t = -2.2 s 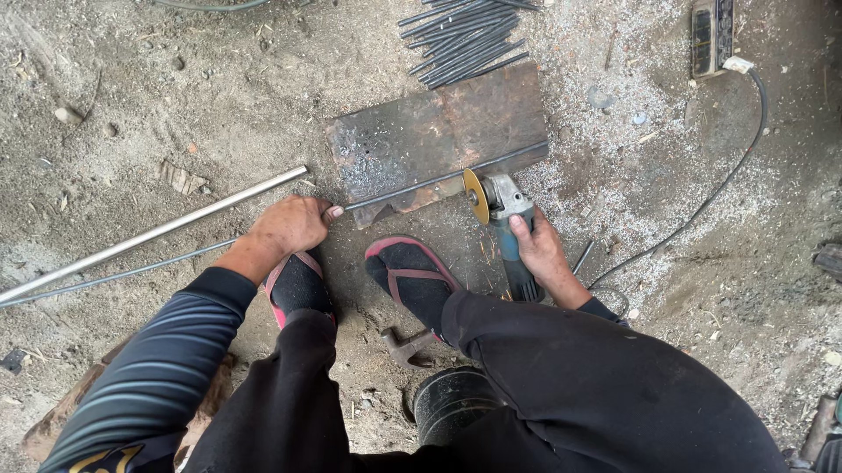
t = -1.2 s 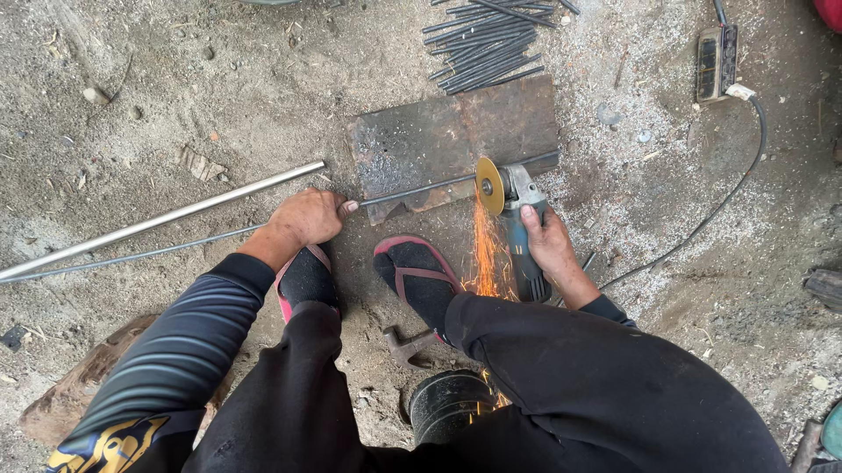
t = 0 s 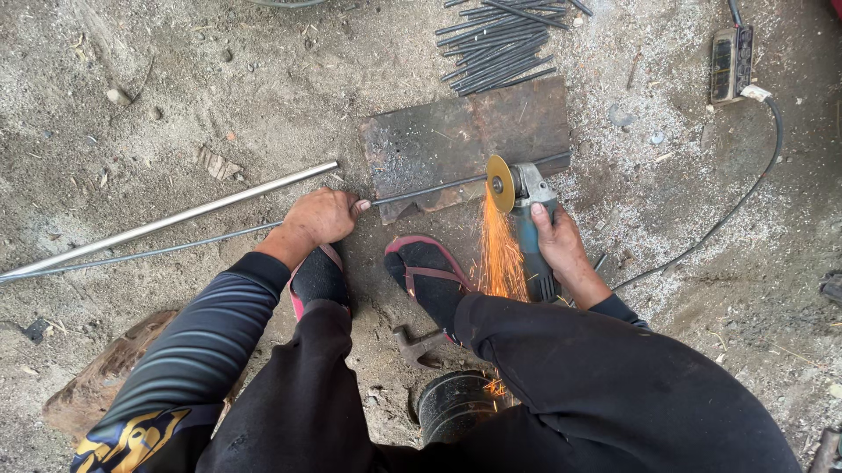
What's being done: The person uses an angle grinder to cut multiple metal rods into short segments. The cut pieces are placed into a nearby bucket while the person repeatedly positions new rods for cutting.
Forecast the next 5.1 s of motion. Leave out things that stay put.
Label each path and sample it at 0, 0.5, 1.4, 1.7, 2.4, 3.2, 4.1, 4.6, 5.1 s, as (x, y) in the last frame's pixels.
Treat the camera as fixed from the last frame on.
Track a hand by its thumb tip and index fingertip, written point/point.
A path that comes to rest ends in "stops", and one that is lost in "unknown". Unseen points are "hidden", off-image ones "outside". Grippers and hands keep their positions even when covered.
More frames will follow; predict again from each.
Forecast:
angle grinder with yellow disc: (529, 218) (527, 217) (546, 170) (579, 147) (595, 211) (593, 214) (531, 227) (522, 230) (524, 230)
long thin dark metal rod: (371, 204) (371, 204) (307, 222) (264, 236) (344, 211) (349, 211) (352, 207) (359, 207) (361, 207)
left hand: (365, 202)/(352, 211) (364, 204)/(352, 213) (301, 214)/(286, 207) (257, 238)/(246, 236) (344, 211)/(328, 214) (349, 208)/(331, 219) (348, 207)/(331, 216) (353, 207)/(339, 216) (356, 207)/(342, 215)
right hand: (535, 207)/(533, 207) (535, 205)/(532, 206) (571, 148)/(544, 152) (634, 136)/(575, 123) (646, 203)/(581, 201) (641, 206)/(580, 202) (545, 214)/(534, 211) (531, 222)/(532, 213) (531, 220)/(532, 214)

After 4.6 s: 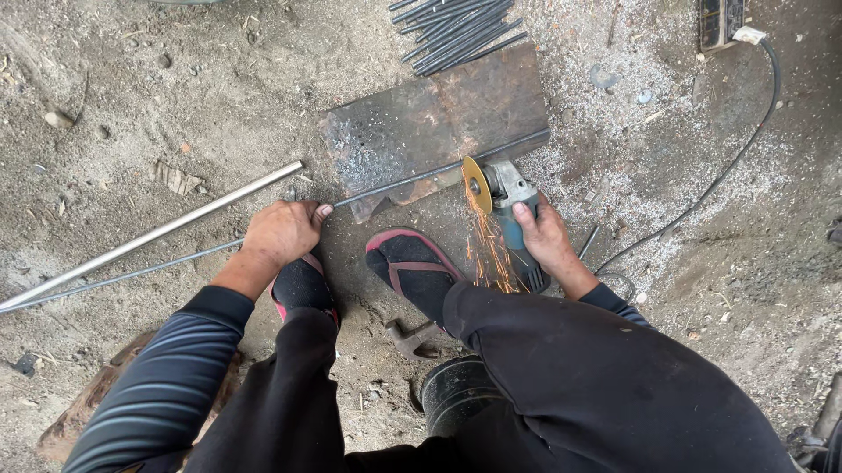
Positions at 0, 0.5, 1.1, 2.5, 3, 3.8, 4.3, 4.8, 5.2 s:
angle grinder with yellow disc: (509, 213) (511, 213) (513, 204) (504, 200) (509, 196) (524, 182) (561, 125) (563, 153) (567, 167)
long thin dark metal rod: (335, 205) (337, 205) (339, 201) (370, 181) (334, 195) (326, 191) (202, 237) stops
left hand: (327, 207)/(315, 217) (329, 207)/(318, 215) (331, 204)/(319, 215) (323, 194)/(311, 201) (328, 203)/(314, 210) (329, 195)/(307, 184) outside outside (219, 219)/(199, 208)
right hand: (517, 205)/(520, 193) (517, 203)/(520, 194) (520, 190)/(515, 189) (512, 185)/(516, 181) (511, 191)/(511, 190) (547, 167)/(518, 173) (615, 107)/(552, 98) (614, 142)/(549, 137) (623, 168)/(550, 176)

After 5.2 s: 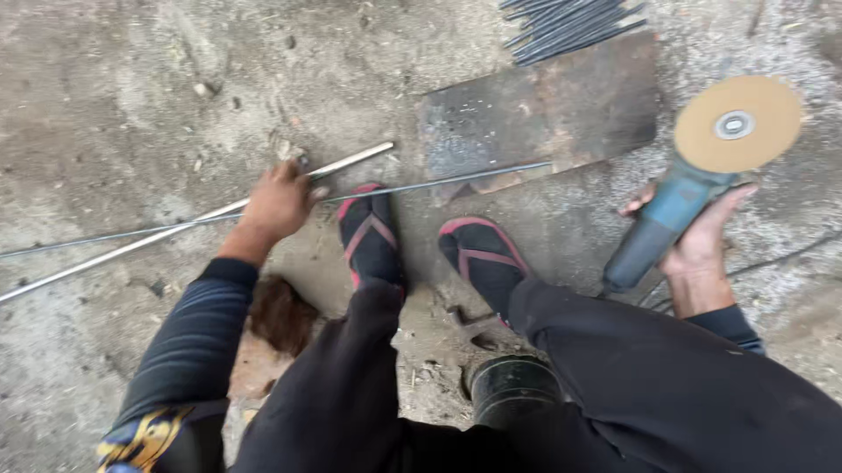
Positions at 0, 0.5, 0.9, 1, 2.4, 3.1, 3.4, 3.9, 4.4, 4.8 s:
angle grinder with yellow disc: (691, 184) (696, 205) (721, 220) (720, 221) (711, 219) (710, 219) (681, 217) (616, 217) (615, 215) (619, 207)
long thin dark metal rod: (329, 200) (380, 181) (449, 171) (450, 171) (459, 166) (461, 168) (457, 168) (436, 170) (424, 177) (418, 183)
left hand: (325, 190)/(310, 177) (348, 195)/(334, 195) (399, 191)/(393, 184) (398, 191)/(391, 185) (406, 187)/(391, 188) (406, 187)/(392, 184) (409, 187)/(392, 189) (415, 185)/(400, 189) stops
right hand: (766, 193)/(668, 191) (783, 217)/(678, 198) (800, 228)/(697, 216) (795, 228)/(696, 213) (785, 224)/(692, 212) (785, 222)/(692, 211) (742, 210)/(672, 209) (638, 206)/(621, 211) (636, 203)/(633, 205) (639, 188)/(634, 192)

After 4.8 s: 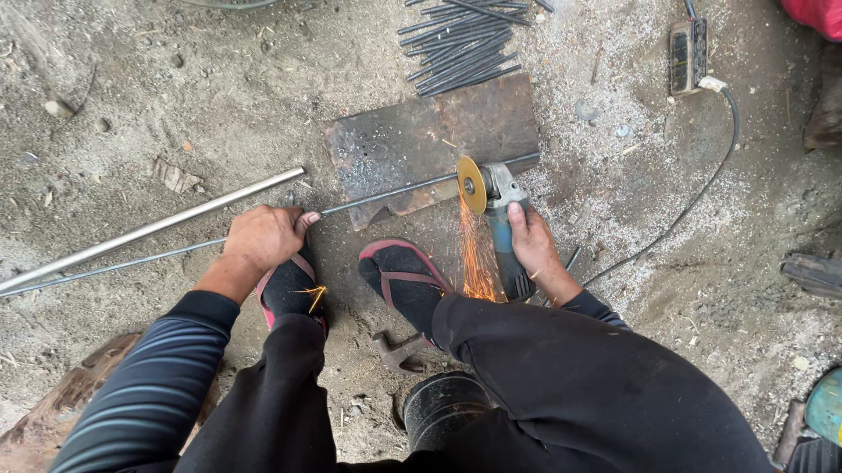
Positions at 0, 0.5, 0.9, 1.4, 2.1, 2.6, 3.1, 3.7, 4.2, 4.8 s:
angle grinder with yellow disc: (499, 218) (501, 215) (502, 213) (503, 213) (505, 212) (508, 213) (554, 124) (562, 203) stops
long thin dark metal rod: (322, 213) (322, 211) (322, 212) (323, 213) (324, 211) (321, 217) (244, 245) (319, 214) stops
left hand: (314, 215)/(299, 221) (314, 214)/(300, 219) (315, 215)/(297, 226) (316, 214)/(300, 224) (316, 214)/(300, 223) (317, 220)/(299, 223) (232, 251)/(230, 244) (314, 216)/(297, 221) (318, 215)/(296, 229) (319, 216)/(295, 231)
right hand: (512, 201)/(508, 204) (518, 202)/(509, 208) (517, 200)/(505, 205) (518, 197)/(509, 200) (519, 201)/(509, 208) (530, 189)/(503, 203) (607, 114)/(549, 107) (611, 196)/(556, 194) stops

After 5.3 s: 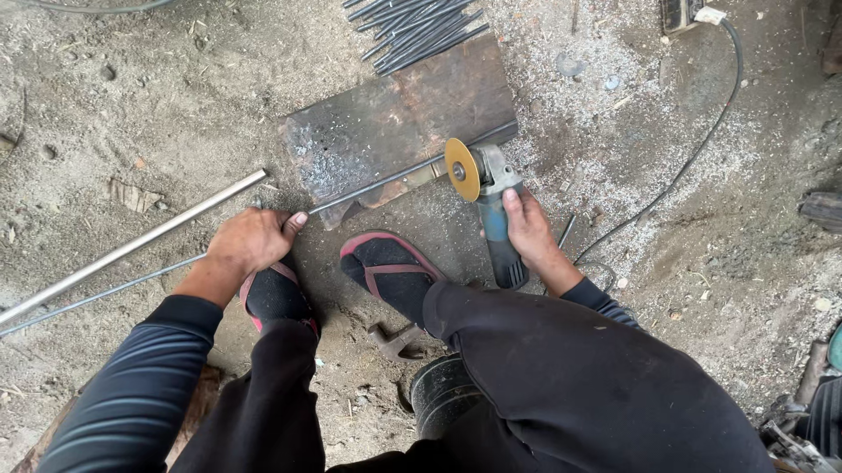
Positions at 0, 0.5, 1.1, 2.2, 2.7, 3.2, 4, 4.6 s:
angle grinder with yellow disc: (492, 204) (487, 214) (489, 209) (495, 166) (496, 185) (501, 186) (487, 155) (489, 167)
long thin dark metal rod: (311, 212) (312, 210) (317, 209) (320, 200) (322, 204) (329, 202) (310, 171) (303, 187)
left hand: (304, 211)/(287, 231) (308, 211)/(290, 228) (312, 209)/(292, 226) (312, 207)/(291, 223) (318, 209)/(299, 225) (323, 207)/(305, 220) (300, 183)/(280, 193) (297, 184)/(271, 191)
right hand: (510, 190)/(491, 195) (496, 203)/(494, 197) (498, 198)/(503, 198) (512, 161)/(509, 179) (513, 170)/(503, 182) (515, 172)/(504, 182) (500, 155)/(494, 156) (509, 149)/(494, 146)

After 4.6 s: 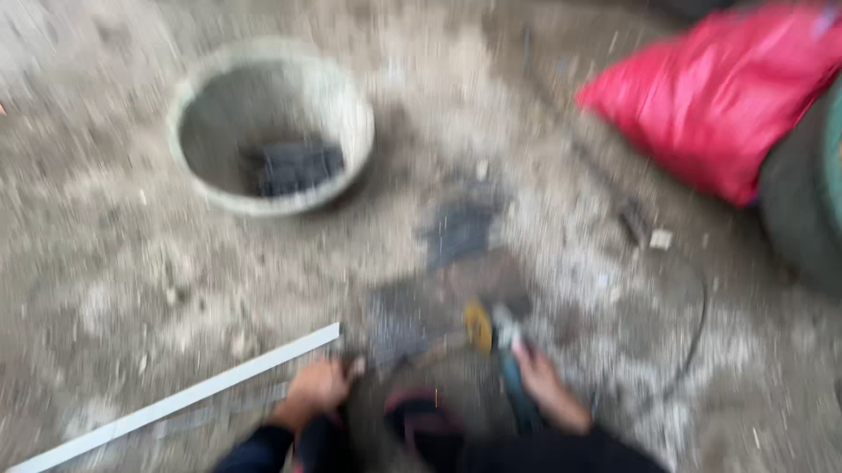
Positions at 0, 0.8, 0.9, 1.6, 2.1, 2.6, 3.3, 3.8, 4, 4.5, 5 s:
angle grinder with yellow disc: (507, 352) (563, 344) (567, 355) (568, 374) (566, 376) (567, 378) (566, 379) (515, 397) stops
long thin dark metal rod: (364, 368) (322, 425) (336, 419) (362, 406) (360, 403) (361, 401) (360, 403) (359, 397) stops
left hand: (361, 365)/(340, 372) (315, 430)/(309, 430) (330, 421)/(323, 420) (357, 405)/(331, 435) (358, 400)/(342, 420) (357, 401)/(329, 430) (356, 402)/(333, 428) (354, 398)/(338, 416) (357, 396)/(337, 418) (360, 395)/(339, 419) (360, 397)/(345, 415)
right hand: (518, 337)/(509, 337) (604, 335)/(550, 333) (609, 344)/(553, 343) (610, 362)/(558, 365) (608, 364)/(556, 367) (607, 366)/(556, 370) (604, 367)/(554, 372) (519, 386)/(517, 384) (512, 390)/(513, 387) (514, 389)/(517, 389) (515, 388)/(521, 386)

